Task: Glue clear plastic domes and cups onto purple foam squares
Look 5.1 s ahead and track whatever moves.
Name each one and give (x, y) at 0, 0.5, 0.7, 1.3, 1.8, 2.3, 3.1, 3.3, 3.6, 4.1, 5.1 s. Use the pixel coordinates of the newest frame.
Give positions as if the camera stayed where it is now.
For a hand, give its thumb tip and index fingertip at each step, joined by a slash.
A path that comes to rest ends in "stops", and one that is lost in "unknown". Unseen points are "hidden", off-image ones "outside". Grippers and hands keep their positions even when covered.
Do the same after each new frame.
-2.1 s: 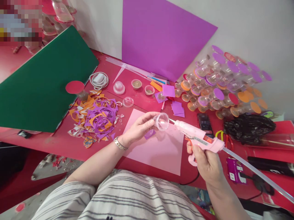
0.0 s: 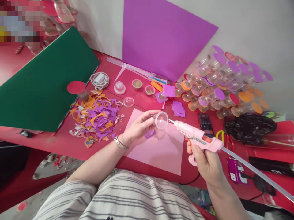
clear plastic dome: (161, 120) (161, 120) (160, 120) (160, 120) (160, 120) (160, 121) (159, 123) (159, 124) (159, 123) (159, 125) (160, 127)
left hand: (155, 120)/(160, 113) (155, 118)/(159, 113) (154, 117)/(159, 113) (154, 118)/(159, 113) (154, 118)/(159, 113) (153, 118)/(159, 115) (153, 117)/(162, 117) (153, 116)/(163, 118) (152, 116)/(162, 118) (152, 116)/(162, 121) (154, 119)/(163, 124)
right hand: (191, 146)/(187, 149) (191, 152)/(182, 148) (190, 152)/(183, 150) (191, 149)/(186, 154) (190, 148)/(185, 151) (191, 147)/(185, 150) (190, 147)/(185, 148) (190, 147)/(185, 147) (190, 147)/(186, 149) (189, 146)/(186, 149) (187, 148)/(182, 146)

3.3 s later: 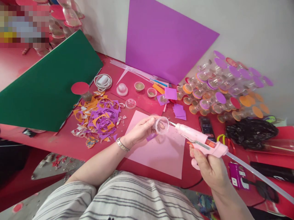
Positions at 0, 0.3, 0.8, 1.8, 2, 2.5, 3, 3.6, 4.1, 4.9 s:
pink hot glue gun: (201, 141) (200, 142) (200, 141) (199, 141) (197, 141) (201, 141) (199, 144) (196, 147) (193, 149) (197, 146)
left hand: (155, 118)/(165, 120) (154, 118)/(164, 120) (155, 118)/(164, 123) (157, 121)/(165, 126) (157, 121)/(166, 126) (155, 120)/(165, 125) (153, 116)/(162, 118) (154, 117)/(161, 117) stops
right hand: (192, 149)/(187, 150) (192, 150)/(187, 152) (191, 149)/(188, 152) (190, 151)/(184, 149) (189, 151)/(183, 150) (191, 149)/(186, 150) (192, 152)/(187, 153) (188, 159)/(185, 153) (185, 162)/(185, 154) (188, 157)/(188, 155)

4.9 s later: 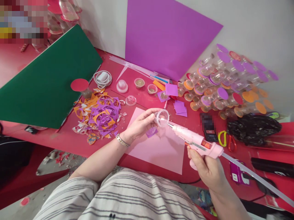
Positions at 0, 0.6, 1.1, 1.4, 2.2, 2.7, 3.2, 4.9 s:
pink hot glue gun: (198, 142) (197, 143) (193, 145) (193, 144) (203, 139) (205, 138) (204, 139) hidden
clear plastic dome: (162, 119) (162, 119) (163, 119) (163, 119) (165, 125) (166, 126) (165, 123) (168, 134)
left hand: (156, 116)/(161, 112) (157, 116)/(162, 112) (157, 117)/(162, 113) (159, 117)/(163, 114) (162, 122)/(167, 118) (162, 123)/(167, 119) (159, 120)/(164, 116) (170, 132)/(173, 130)
right hand: (189, 152)/(189, 151) (189, 154)/(188, 150) (185, 157)/(184, 148) (186, 156)/(183, 149) (191, 149)/(187, 147) (194, 147)/(190, 148) (193, 148)/(190, 148) unknown

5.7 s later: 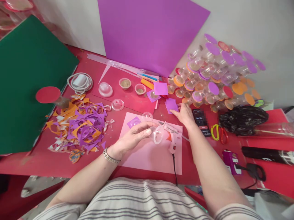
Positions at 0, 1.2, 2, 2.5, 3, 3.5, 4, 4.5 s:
clear plastic dome: (158, 134) (161, 142) (154, 151) (154, 148) (154, 146) stops
purple foam square: (171, 105) (164, 153) (157, 152) (156, 148) (155, 146) stops
left hand: (152, 131)/(156, 127) (159, 143)/(160, 127) (151, 154)/(153, 144) (153, 151)/(153, 137) (152, 150)/(152, 135) (152, 150)/(152, 136) (151, 150)/(151, 136) (152, 149)/(151, 139)
right hand: (170, 110)/(176, 107) (167, 151)/(169, 146) (168, 156)/(165, 153) (176, 160)/(177, 158) (176, 159)/(176, 156) (173, 158)/(173, 155) stops

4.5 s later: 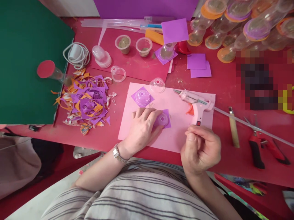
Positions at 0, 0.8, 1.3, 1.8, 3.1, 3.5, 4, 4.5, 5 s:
clear plastic dome: (162, 119) (151, 122) (149, 121) (149, 120) (151, 121) stops
purple foam square: (163, 119) (148, 122) (146, 121) (147, 120) (149, 121) stops
left hand: (162, 125)/(161, 113) (135, 119)/(137, 110) (127, 118)/(130, 112) (125, 119)/(129, 114) (124, 116)/(123, 113) (128, 116)/(128, 113) (129, 116)/(130, 114) stops
right hand: (189, 134)/(189, 131) (178, 132)/(178, 126) (159, 122)/(157, 117) (158, 122)/(157, 117) (158, 123)/(154, 117) (158, 122)/(154, 116) (159, 121)/(154, 114) (157, 120)/(154, 114) (160, 121)/(154, 113)

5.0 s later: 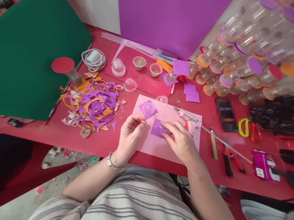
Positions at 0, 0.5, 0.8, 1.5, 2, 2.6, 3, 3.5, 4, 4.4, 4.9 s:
clear plastic dome: (161, 128) (158, 128) (160, 129) (161, 123) (151, 88) stops
purple foam square: (159, 128) (157, 128) (160, 133) (162, 125) (152, 89) stops
clear hourglass with square purple foam ends: (175, 73) (175, 73) (175, 73) (201, 69) (192, 132) (166, 129) (168, 132) (164, 137) (166, 137) (161, 135) (155, 133)
left hand: (146, 123)/(144, 121) (144, 123)/(144, 122) (158, 136)/(165, 123) (157, 127)/(164, 117) (147, 89)/(153, 83) (163, 142)/(162, 120) (165, 140)/(164, 129) (161, 138)/(161, 134) (159, 138)/(159, 135) (157, 137)/(159, 133) (159, 138)/(159, 125)
right hand: (165, 131)/(159, 124) (175, 118)/(173, 106) (177, 82)/(185, 64) (195, 77)/(213, 52) (191, 135)/(200, 117) (167, 132)/(161, 127) (174, 161)/(163, 155) (169, 143)/(161, 136) (169, 141)/(160, 137) (166, 138)/(160, 134) (229, 142)/(224, 137)

